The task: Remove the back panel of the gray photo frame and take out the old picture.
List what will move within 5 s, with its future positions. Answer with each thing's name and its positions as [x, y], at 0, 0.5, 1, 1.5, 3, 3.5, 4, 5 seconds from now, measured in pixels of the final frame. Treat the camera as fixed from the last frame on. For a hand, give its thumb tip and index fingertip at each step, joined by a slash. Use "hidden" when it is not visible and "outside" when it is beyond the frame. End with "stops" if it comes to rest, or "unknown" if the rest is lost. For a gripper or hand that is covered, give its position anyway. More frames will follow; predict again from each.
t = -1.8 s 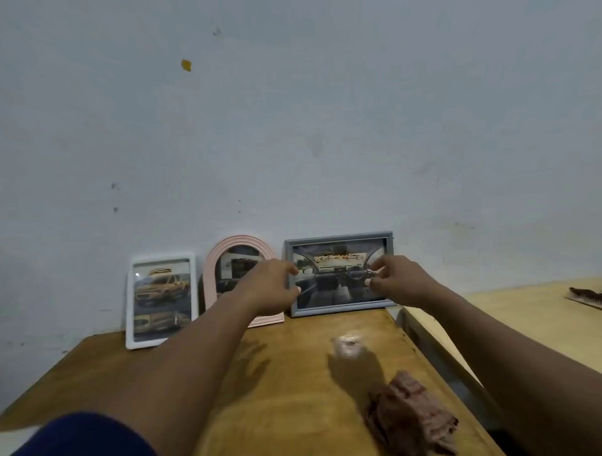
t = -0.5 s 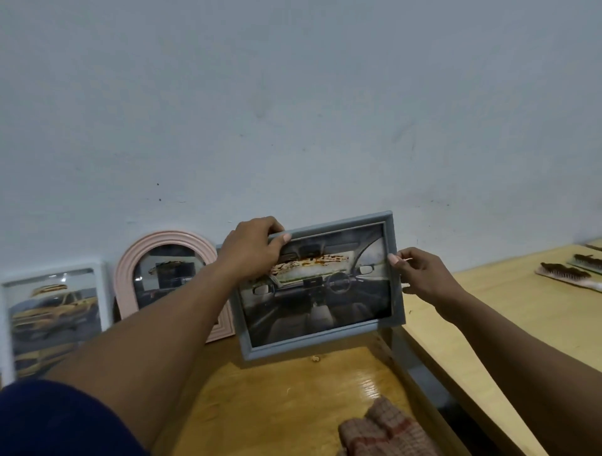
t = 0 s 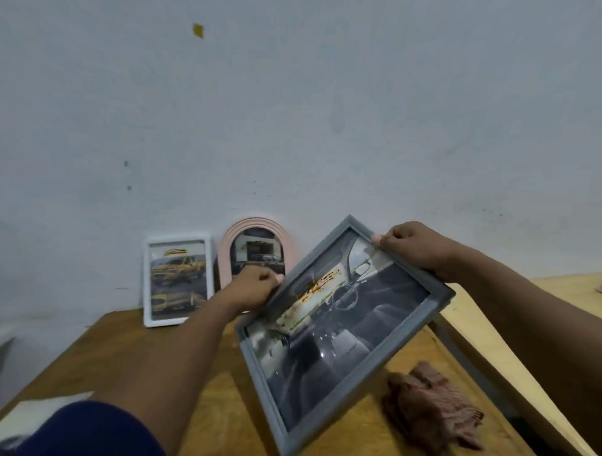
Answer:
gray photo frame: [339, 329] [263, 327] [230, 372] [273, 404] [272, 416] [272, 416] [272, 416] [267, 417]
brown cardboard back panel: hidden hidden [233, 354] [273, 397] [272, 412] stops
car print with dashboard photo and purple ad: [339, 329] [244, 331] [147, 350] [158, 455] outside outside stops
left hand: [279, 275]/[281, 290] [235, 202]/[252, 238] [178, 266]/[182, 275] [201, 344]/[202, 352] [221, 353]/[212, 353] [222, 348]/[208, 347] [240, 352]/[237, 348] [161, 372]/[184, 363]
right hand: [371, 235]/[384, 258] [245, 215]/[259, 233] [280, 314]/[296, 316] [317, 348]/[339, 342] [322, 340]/[330, 341] [317, 338]/[327, 340] [305, 350]/[309, 342] outside/[196, 400]

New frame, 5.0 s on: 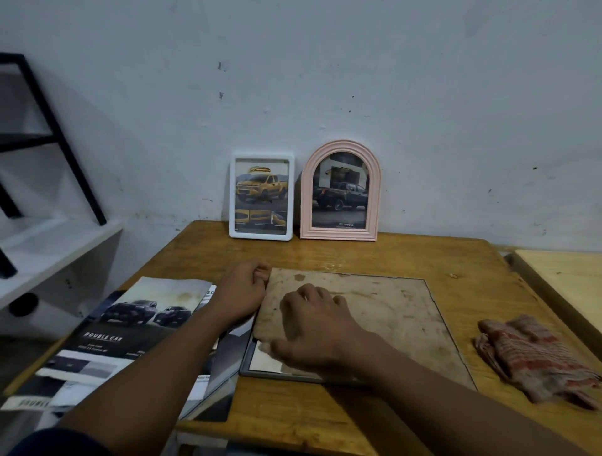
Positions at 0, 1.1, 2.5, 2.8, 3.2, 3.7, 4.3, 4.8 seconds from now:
gray photo frame: [353, 331] [376, 317] [347, 282] stops
brown cardboard back panel: [356, 327] [392, 310] [358, 265] [370, 309] [374, 403] [381, 397] [375, 400] [379, 382]
left hand: [254, 275]/[273, 271] [282, 304]/[292, 280] [289, 237]/[295, 240] [291, 272]/[293, 276] [299, 362]/[283, 352] [328, 370]/[305, 336] [351, 371]/[333, 330] [326, 338]/[317, 314]
right hand: [267, 343]/[287, 303] [304, 289]/[307, 283] [409, 253]/[437, 247] [455, 300]/[476, 292] [489, 414]/[506, 389] [465, 398]/[481, 378] [380, 383]/[380, 342] [386, 328]/[387, 316]

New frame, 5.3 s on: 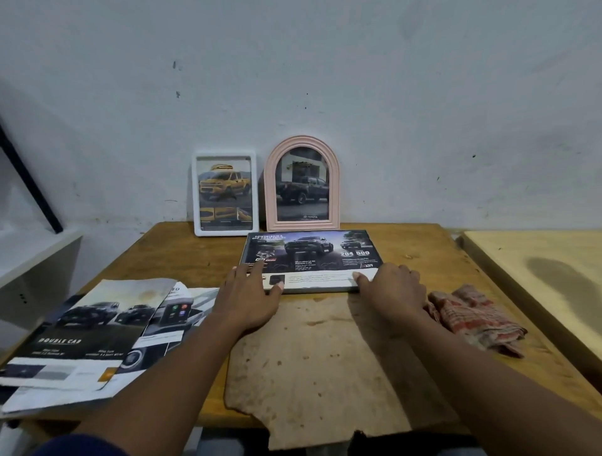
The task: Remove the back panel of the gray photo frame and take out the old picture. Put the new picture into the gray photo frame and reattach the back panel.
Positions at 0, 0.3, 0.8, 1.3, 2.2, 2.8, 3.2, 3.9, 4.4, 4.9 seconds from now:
car print with dashboard photo and purple ad: [311, 259] [308, 260] [316, 220] [407, 225] [423, 256] [416, 254] stops
gray Hilux pickup print: [184, 359] [184, 359] [184, 359] [184, 359] [184, 359] [184, 359] [184, 359] [184, 359] [184, 359] [139, 378]
left hand: [280, 281]/[260, 257] [282, 280]/[263, 259] [288, 253]/[271, 245] [377, 258]/[358, 236] [398, 275]/[385, 270] [377, 268]/[369, 258] [275, 267]/[266, 256] [158, 314]/[142, 296] [122, 329]/[109, 308] [131, 329]/[110, 307]
right hand: [357, 272]/[382, 275] [363, 272]/[377, 267] [356, 214]/[361, 190] [481, 221]/[476, 206] [476, 277]/[488, 256] [410, 264]/[409, 256] [340, 265]/[339, 253] [189, 316]/[200, 291] [154, 329]/[175, 296] [152, 324]/[176, 280]

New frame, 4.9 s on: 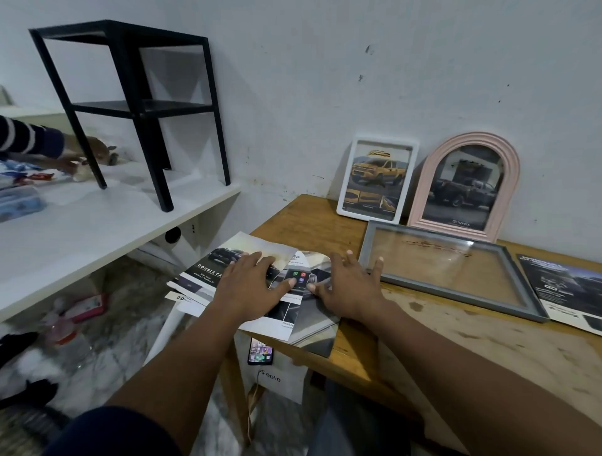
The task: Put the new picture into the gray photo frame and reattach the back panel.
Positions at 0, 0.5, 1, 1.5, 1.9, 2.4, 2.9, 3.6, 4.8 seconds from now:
brown cardboard back panel: [508, 371] [508, 371] [508, 371] [508, 371] [508, 371] [508, 371] [508, 371] [482, 387] [442, 275]
gray Hilux pickup print: [313, 322] [329, 273] [407, 259] [423, 276] [423, 276] [421, 277] [421, 267] [415, 252] [415, 252]
left hand: [292, 278]/[274, 255] [293, 273]/[275, 253] [327, 255]/[312, 243] [395, 254]/[381, 239] [401, 254]/[387, 240] [396, 255]/[385, 244] [411, 263]/[396, 243] [416, 290]/[399, 267] [385, 242]/[373, 236]
right hand: [309, 280]/[330, 248] [356, 241]/[355, 214] [480, 223]/[475, 220] [485, 254]/[490, 245] [490, 264]/[508, 260] [511, 276]/[508, 273] [535, 294]/[544, 290] [561, 332]/[587, 322] [485, 268]/[496, 264]

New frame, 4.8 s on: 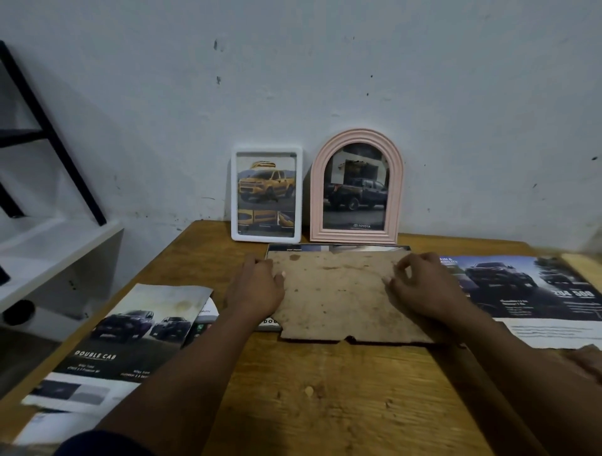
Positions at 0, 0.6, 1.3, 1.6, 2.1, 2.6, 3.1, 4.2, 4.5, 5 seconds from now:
gray photo frame: [348, 290] [348, 290] [348, 290] [348, 290] [348, 290] [348, 290] [348, 290] [339, 254] [337, 311] [336, 337]
brown cardboard back panel: [346, 294] [341, 286] [337, 307] [335, 307] [335, 307] [336, 307] [340, 307] hidden hidden hidden
gray Hilux pickup print: [329, 248] [329, 248] [329, 248] [329, 248] [329, 248] hidden hidden [334, 243] [332, 294] [335, 326]
left hand: [282, 269]/[271, 263] [284, 272]/[273, 256] [292, 284]/[275, 262] [293, 287]/[275, 264] [300, 287]/[285, 260] [327, 300]/[296, 263] [348, 325]/[303, 266] [298, 143]/[300, 160] [239, 267]/[250, 272] [280, 323]/[262, 307]
right hand: [385, 278]/[397, 268] [383, 274]/[401, 269] [372, 284]/[388, 274] [371, 285]/[387, 277] [371, 291]/[380, 281] [375, 290]/[385, 267] [410, 288]/[412, 281] [410, 178]/[401, 197] [394, 296]/[406, 284] [400, 336]/[408, 311]

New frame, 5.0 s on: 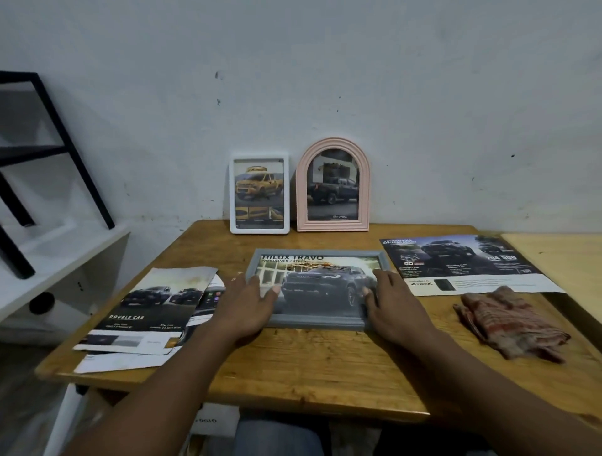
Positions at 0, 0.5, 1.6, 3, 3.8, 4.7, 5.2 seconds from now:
red checkered cloth: [511, 323] [517, 323] [286, 270] [355, 284] [283, 278] [278, 299] [369, 306]
left hand: [275, 284]/[260, 278] [410, 312]/[392, 277] [259, 267]/[251, 250] [273, 270]/[260, 258] [261, 263]/[257, 258] [261, 262]/[254, 259] [269, 267]/[261, 261]
right hand: [367, 287]/[374, 271] [460, 288]/[482, 270] [272, 262]/[273, 257] [347, 272]/[357, 260] [266, 285]/[261, 272] [264, 307]/[259, 290] [346, 316]/[371, 293]

